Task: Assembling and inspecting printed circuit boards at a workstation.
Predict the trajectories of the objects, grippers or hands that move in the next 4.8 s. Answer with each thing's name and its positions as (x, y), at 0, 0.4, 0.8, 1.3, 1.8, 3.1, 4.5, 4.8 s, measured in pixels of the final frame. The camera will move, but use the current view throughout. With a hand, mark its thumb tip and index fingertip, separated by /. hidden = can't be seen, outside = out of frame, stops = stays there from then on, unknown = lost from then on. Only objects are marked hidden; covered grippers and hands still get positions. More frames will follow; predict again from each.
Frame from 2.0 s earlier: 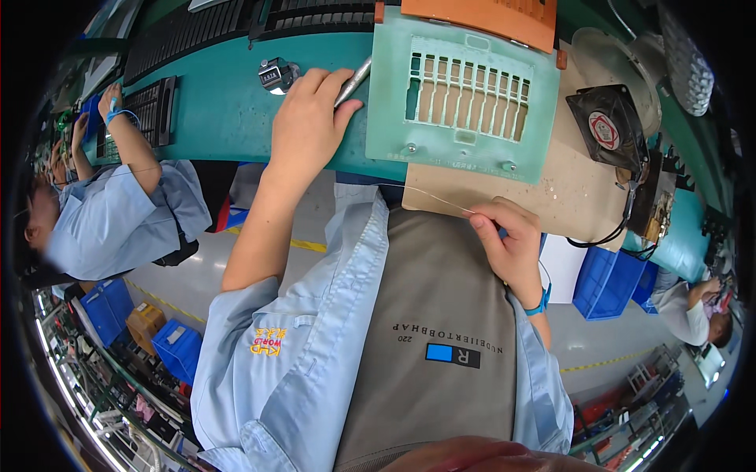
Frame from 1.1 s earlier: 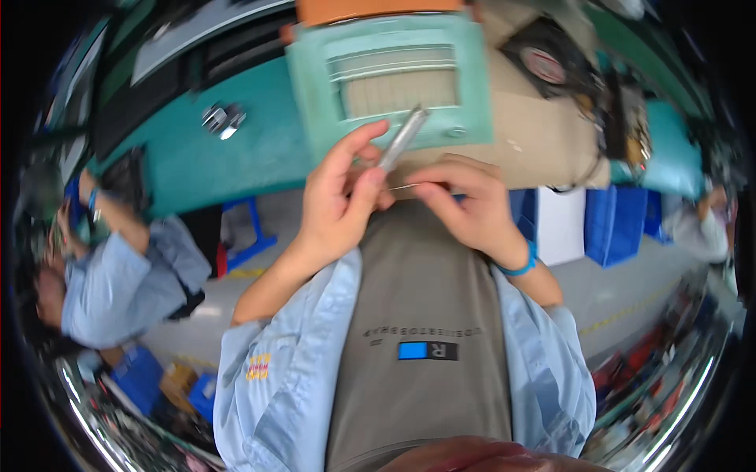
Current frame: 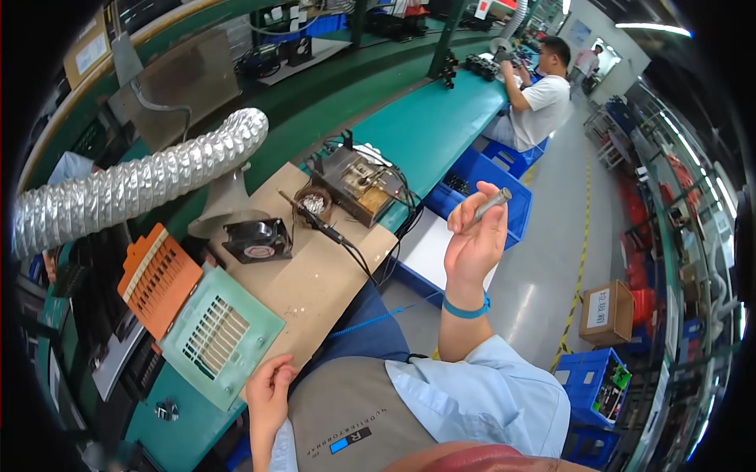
silver metal cylinder: (489, 206) (417, 111) (309, 114) (326, 144) (326, 148) hidden (337, 139) (339, 141)
left hand: (287, 373)/(290, 361) (279, 375)/(282, 363) (280, 380)/(282, 369) (284, 389)/(282, 374) (285, 388)/(283, 373) (276, 379)/(276, 367) (280, 387)/(279, 374) (279, 386)/(277, 373)
right hand: (502, 205)/(478, 184) (404, 111)/(402, 95) (319, 113)/(314, 108) (332, 136)/(329, 135) (336, 143)/(326, 143) (325, 147)/(321, 146) (351, 137)/(343, 130) (352, 140)/(342, 133)

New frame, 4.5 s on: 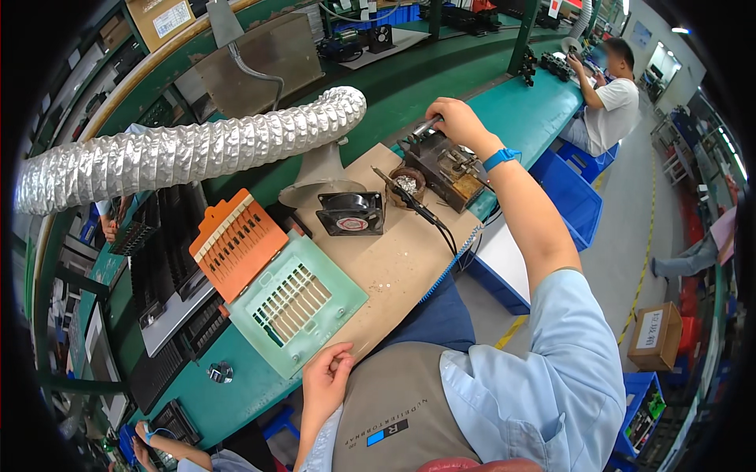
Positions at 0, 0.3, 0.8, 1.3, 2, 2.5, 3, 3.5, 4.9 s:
right hand: (439, 126)/(432, 118) (440, 129)/(431, 121) (428, 140)/(417, 136) (443, 143)/(412, 125) (411, 136)/(409, 119) (421, 135)/(419, 121) (432, 142)/(430, 124) (422, 138)/(420, 122) (424, 147)/(425, 123)

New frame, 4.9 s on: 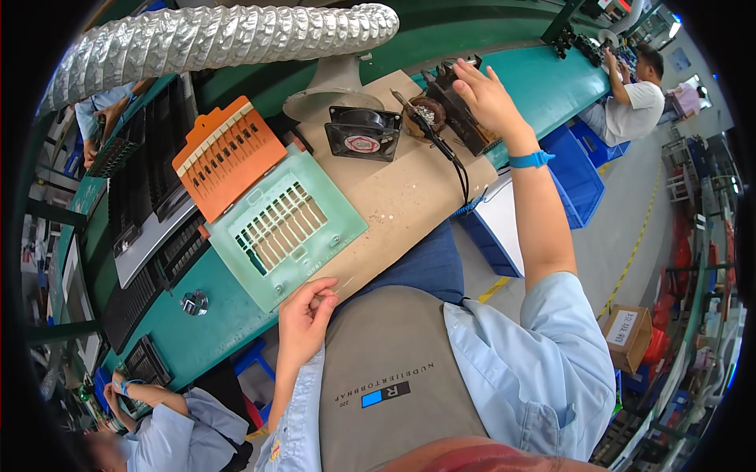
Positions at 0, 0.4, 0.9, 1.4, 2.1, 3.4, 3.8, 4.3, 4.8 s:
thin solder wire: (343, 284) (346, 281) (351, 290) (338, 281) (317, 280) (237, 264) (218, 276) (226, 262) (255, 247)
left hand: (330, 302)/(332, 285) (336, 300)/(337, 288) (340, 298)/(341, 291) (323, 294)/(323, 291) (285, 294)/(284, 290) (227, 274)/(224, 271) (208, 284)/(205, 281) (216, 275)/(210, 273) (246, 260)/(243, 260)
right hand: (448, 83)/(452, 61) (465, 108)/(455, 90) (362, 294)/(355, 286) (352, 275)/(347, 275) (352, 271)/(348, 270) unknown

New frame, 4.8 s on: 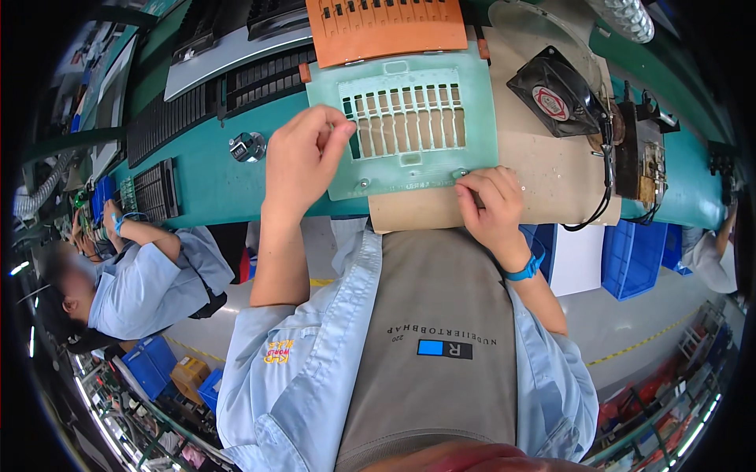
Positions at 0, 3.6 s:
thin solder wire: (367, 119) (367, 10)
left hand: (348, 128)/(342, 126) (350, 10)/(348, 6)

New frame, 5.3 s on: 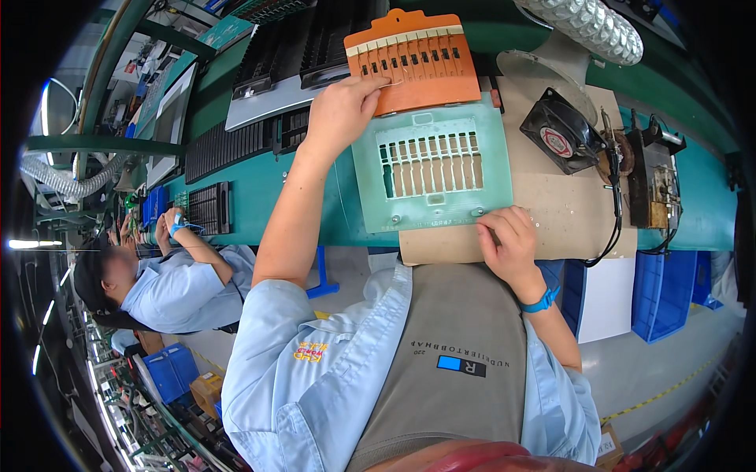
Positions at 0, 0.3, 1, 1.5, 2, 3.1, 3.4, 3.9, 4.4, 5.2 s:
thin solder wire: (396, 83) (397, 88) (346, 74) (265, 159) (171, 330) (177, 65) (224, 147) (488, 269) (464, 271) (468, 251)
left hand: (373, 90)/(377, 82) (382, 88)/(381, 82) (330, 71)/(336, 72) (136, 316)/(121, 301) (225, 468)/(198, 451) (171, 99)/(174, 75) (242, 163)/(242, 156) (460, 289)/(454, 268) (447, 281)/(444, 271) (419, 258)/(426, 253)

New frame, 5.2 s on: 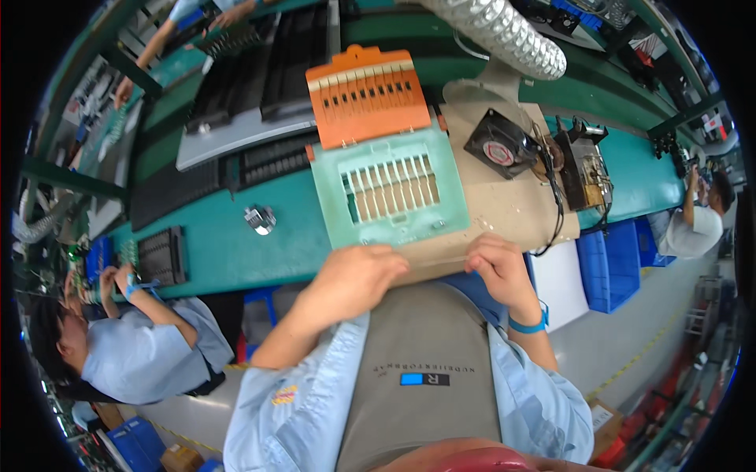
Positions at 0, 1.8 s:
right hand: (466, 264)/(468, 273) (436, 264)/(439, 271)

